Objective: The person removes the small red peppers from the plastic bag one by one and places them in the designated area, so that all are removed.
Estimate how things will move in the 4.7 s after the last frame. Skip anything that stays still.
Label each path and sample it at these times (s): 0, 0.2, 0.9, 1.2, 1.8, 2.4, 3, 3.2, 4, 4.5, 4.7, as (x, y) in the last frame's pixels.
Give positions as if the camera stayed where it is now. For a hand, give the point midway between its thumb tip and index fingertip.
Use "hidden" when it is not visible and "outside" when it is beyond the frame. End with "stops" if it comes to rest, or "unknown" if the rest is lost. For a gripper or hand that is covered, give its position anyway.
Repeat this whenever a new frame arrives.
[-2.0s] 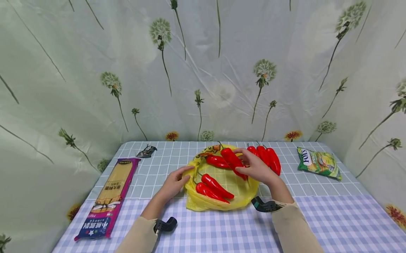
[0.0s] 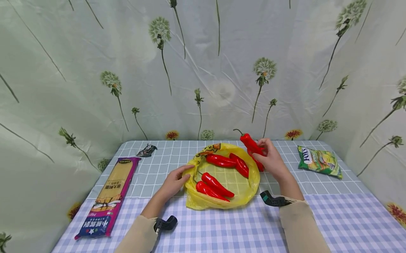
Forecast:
red pepper: (252, 146) (254, 145) (261, 142) (266, 141) (275, 144) (282, 149) (283, 154) (283, 155) (282, 156) stops
right hand: (254, 150) (257, 149) (263, 145) (267, 145) (276, 147) (283, 152) (285, 157) (287, 158) (286, 157) (283, 151) (281, 149)

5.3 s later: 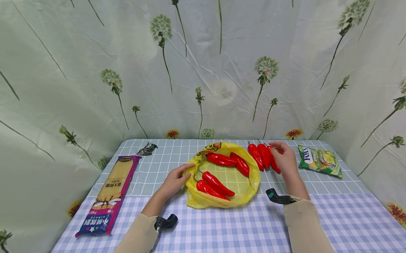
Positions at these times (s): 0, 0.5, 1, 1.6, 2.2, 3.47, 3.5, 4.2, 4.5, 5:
right hand: (271, 146) (259, 147) (245, 153) (237, 157) (227, 167) (215, 180) (215, 180) (213, 184) stops

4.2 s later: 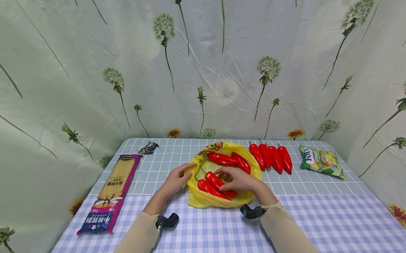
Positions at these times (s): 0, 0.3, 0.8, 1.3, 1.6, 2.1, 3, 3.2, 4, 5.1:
red pepper: (219, 184) (219, 184) (220, 183) (220, 183) (219, 183) (222, 179) (234, 171) (237, 167) (259, 152) (283, 150)
right hand: (214, 184) (215, 184) (215, 183) (215, 182) (215, 182) (219, 179) (232, 169) (236, 166) (260, 152) (287, 149)

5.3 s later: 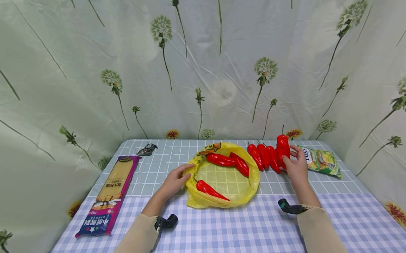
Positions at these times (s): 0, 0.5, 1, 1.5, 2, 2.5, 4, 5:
red pepper: (284, 151) (289, 153) (294, 154) (295, 156) (292, 158) (292, 158) hidden (293, 160)
right hand: (288, 150) (290, 154) (294, 156) (295, 160) (293, 161) (294, 161) (277, 149) (245, 156)

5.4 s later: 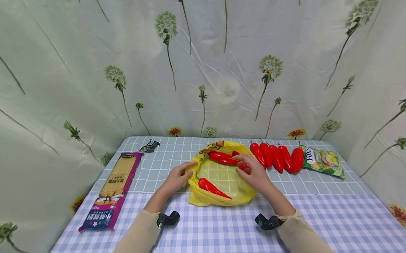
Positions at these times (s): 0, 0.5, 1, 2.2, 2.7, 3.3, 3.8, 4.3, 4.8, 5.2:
red pepper: (212, 188) (212, 188) (212, 188) (216, 187) (219, 182) (227, 175) (239, 171) (249, 169) (260, 168) (266, 170)
right hand: (232, 166) (223, 176) (217, 186) (218, 189) (219, 182) (225, 173) (236, 165) (247, 162) (256, 158) (262, 161)

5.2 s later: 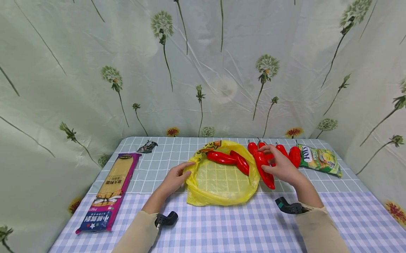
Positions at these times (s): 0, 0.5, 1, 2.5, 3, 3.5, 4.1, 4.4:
red pepper: (264, 169) (267, 171) (268, 175) (270, 186) stops
right hand: (260, 160) (263, 162) (263, 166) (262, 176) (263, 177) (263, 177) (261, 165) (252, 158)

